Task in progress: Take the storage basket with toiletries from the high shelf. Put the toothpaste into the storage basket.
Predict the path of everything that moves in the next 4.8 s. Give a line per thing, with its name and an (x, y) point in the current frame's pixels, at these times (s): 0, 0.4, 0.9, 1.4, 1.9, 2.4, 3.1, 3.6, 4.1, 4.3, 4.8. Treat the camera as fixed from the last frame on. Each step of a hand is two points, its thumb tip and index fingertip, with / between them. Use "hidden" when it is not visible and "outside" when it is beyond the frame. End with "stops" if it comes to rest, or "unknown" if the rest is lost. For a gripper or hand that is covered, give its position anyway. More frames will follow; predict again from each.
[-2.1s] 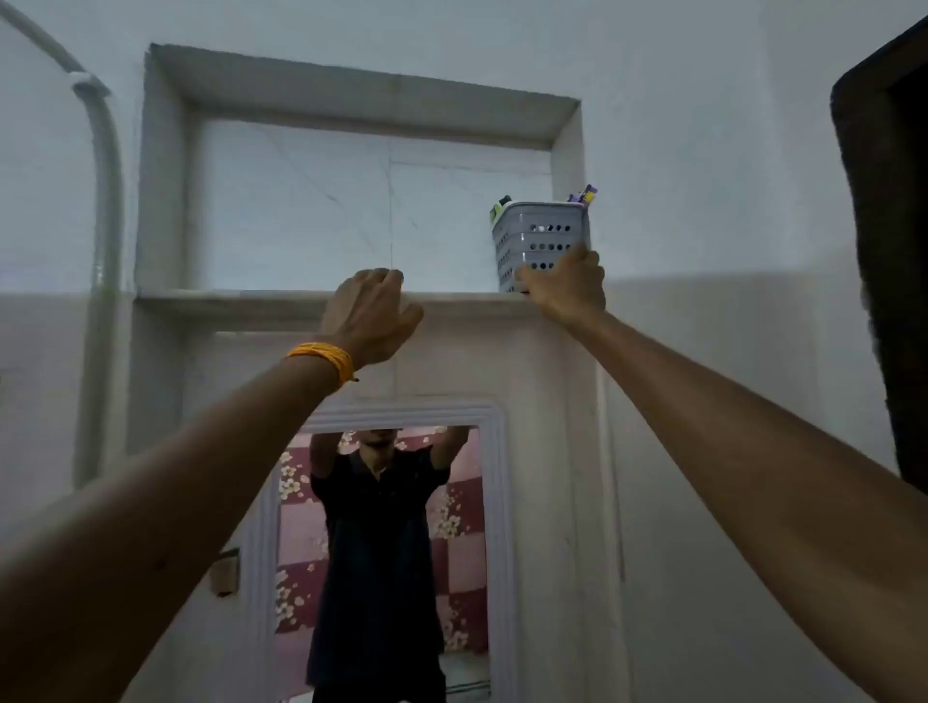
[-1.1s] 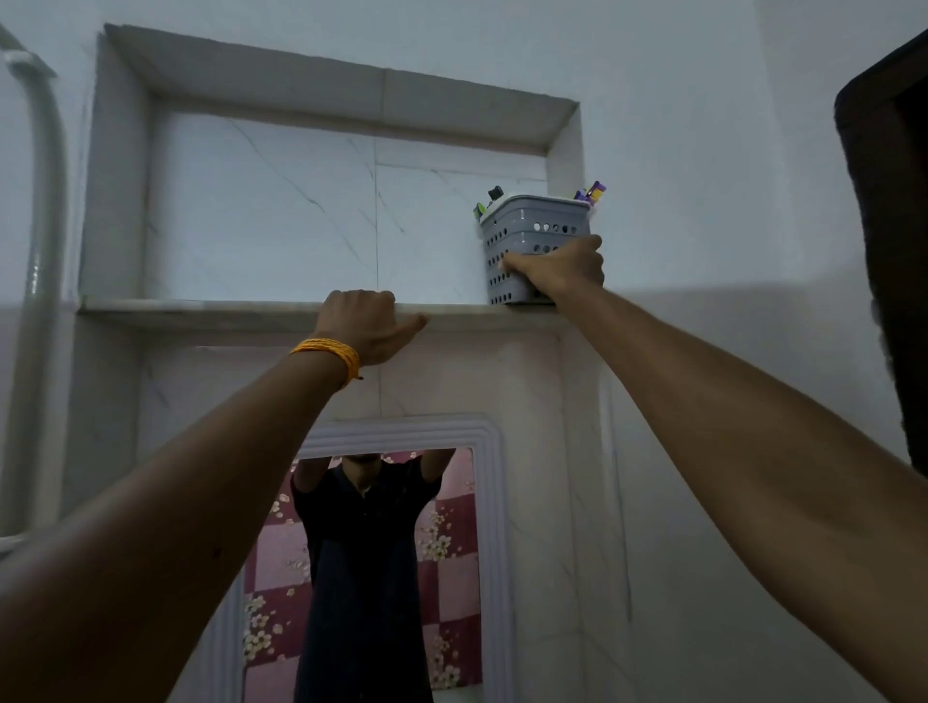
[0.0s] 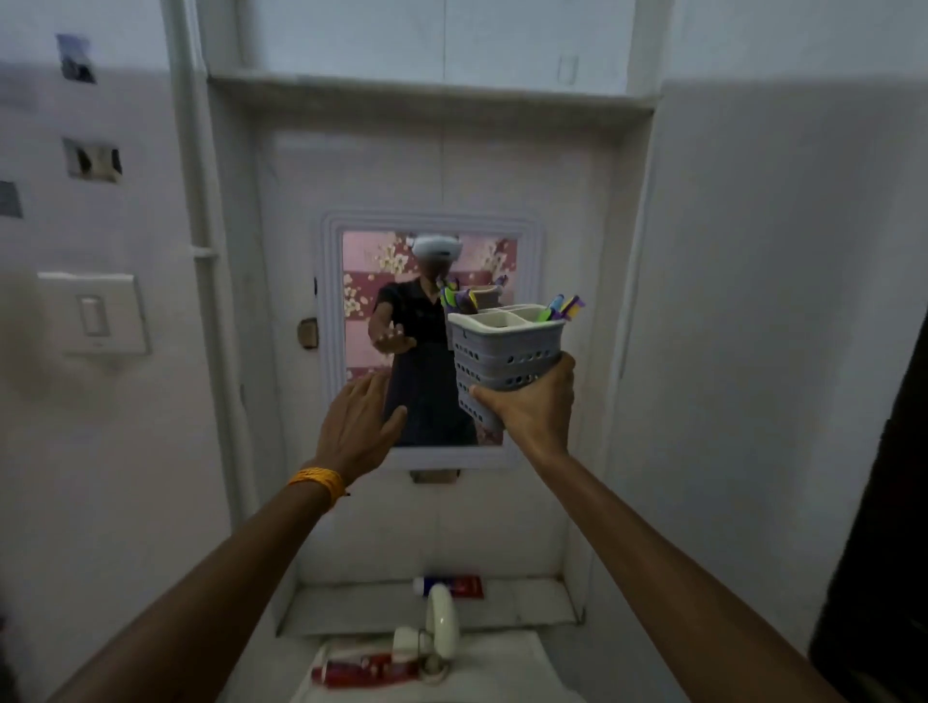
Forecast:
grey plastic toothbrush basket: (506, 362) (492, 494) (495, 593) (492, 620) (497, 621) (498, 620) (499, 628) (498, 617) stops
red Closeup toothpaste tube: (367, 671) (367, 671) (367, 671) (365, 655) (411, 508) (493, 554) (505, 584) (499, 583) stops
purple and red toothpaste tube with white cap: (450, 586) (450, 586) (450, 586) (450, 586) (450, 586) (450, 586) (450, 586) (445, 585) (440, 585) (440, 588) (415, 552)
left hand: (404, 404)/(388, 378) (360, 554)/(350, 519) (345, 673)/(340, 647) (351, 677)/(341, 663) (396, 509)/(392, 495) (485, 540)/(481, 527) (511, 573)/(498, 566) (492, 531)/(491, 524) (431, 599)/(425, 576) (431, 597)/(423, 578) (416, 543)/(409, 533)
right hand: (470, 387)/(544, 352) (459, 525)/(527, 494) (459, 632)/(521, 606) (456, 650)/(524, 630) (456, 666)/(522, 631) (458, 658)/(521, 628) stops

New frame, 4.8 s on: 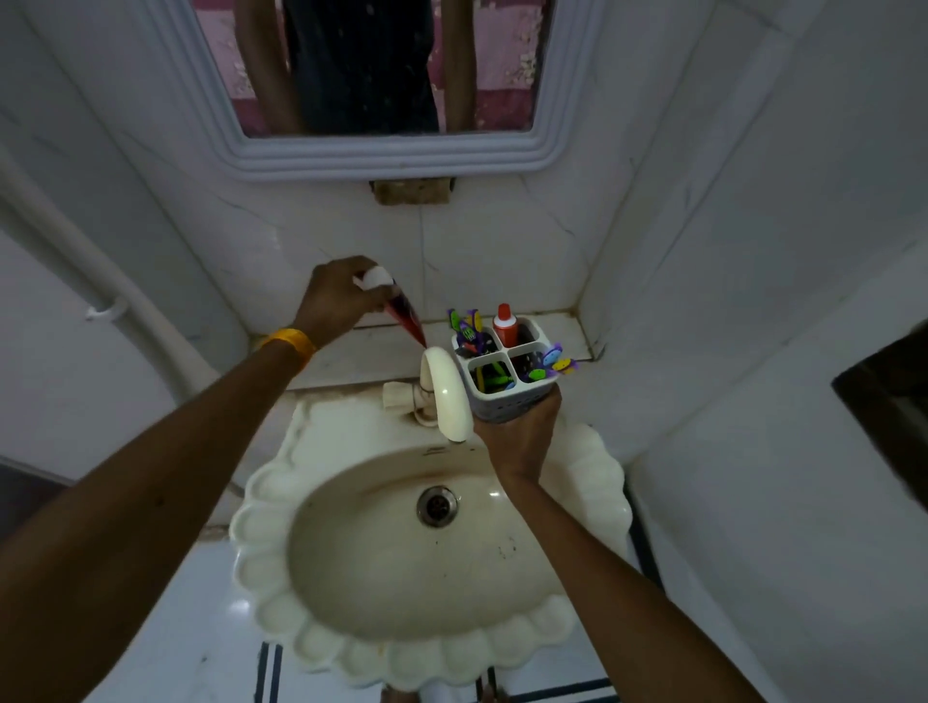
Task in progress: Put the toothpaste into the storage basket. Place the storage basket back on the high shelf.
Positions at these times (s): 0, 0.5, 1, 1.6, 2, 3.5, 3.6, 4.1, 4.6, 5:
grey plastic toothbrush basket: (508, 371) (507, 368) (509, 371) (510, 365) (509, 366) (518, 361) (528, 345) (723, 121) hidden hidden
red Closeup toothpaste tube: (506, 330) (505, 325) (500, 329) (500, 323) (499, 323) (515, 306) (524, 288) outside hidden hidden
purple and red toothpaste tube with white cap: (396, 303) (466, 296) (485, 354) (482, 358) (481, 356) (516, 347) (525, 329) outside hidden hidden
left hand: (395, 290)/(382, 276) (449, 272)/(447, 243) (488, 349)/(487, 326) (487, 358)/(485, 327) (486, 355)/(482, 327) (501, 277)/(474, 261) (489, 241)/(462, 228) outside unknown
right hand: (462, 411)/(540, 379) (461, 411)/(537, 377) (459, 413)/(536, 377) (458, 409)/(532, 372) (458, 407)/(534, 369) (474, 403)/(551, 367) (482, 393)/(561, 356) (631, 182)/(787, 112) unknown

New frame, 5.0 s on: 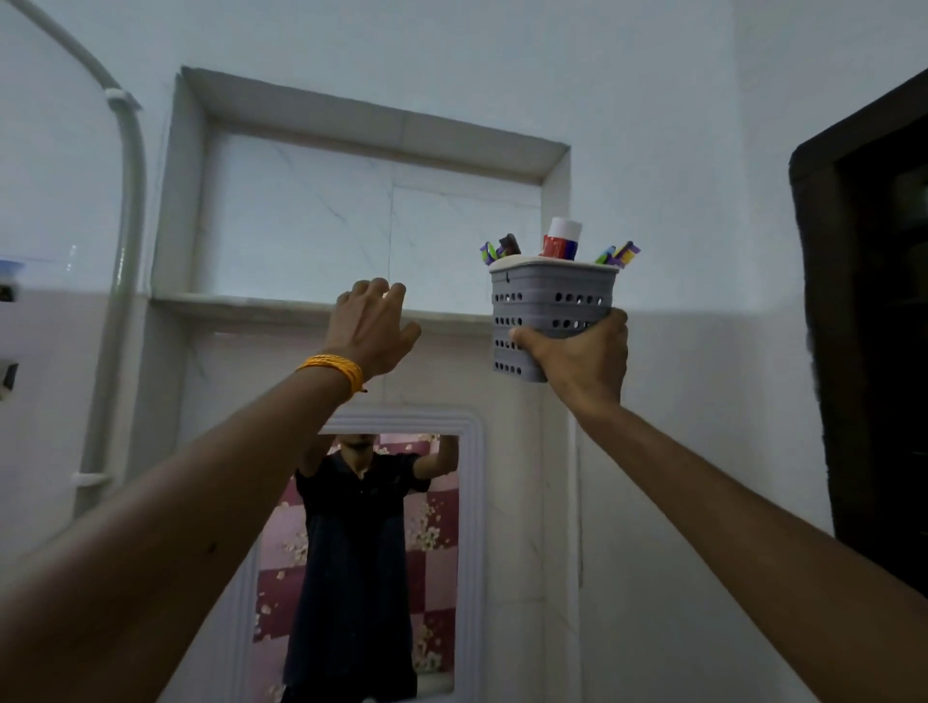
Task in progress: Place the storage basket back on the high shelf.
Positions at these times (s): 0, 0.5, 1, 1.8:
grey plastic toothbrush basket: (551, 317) (524, 248) (513, 273) (514, 274)
purple and red toothpaste tube with white cap: (561, 244) (529, 183) (513, 224) (514, 224)
left hand: (412, 320)/(394, 296) (424, 310)/(385, 325) stops
right hand: (515, 332)/(592, 315) (491, 252)/(561, 246) (483, 282)/(553, 274) (481, 296)/(566, 276)

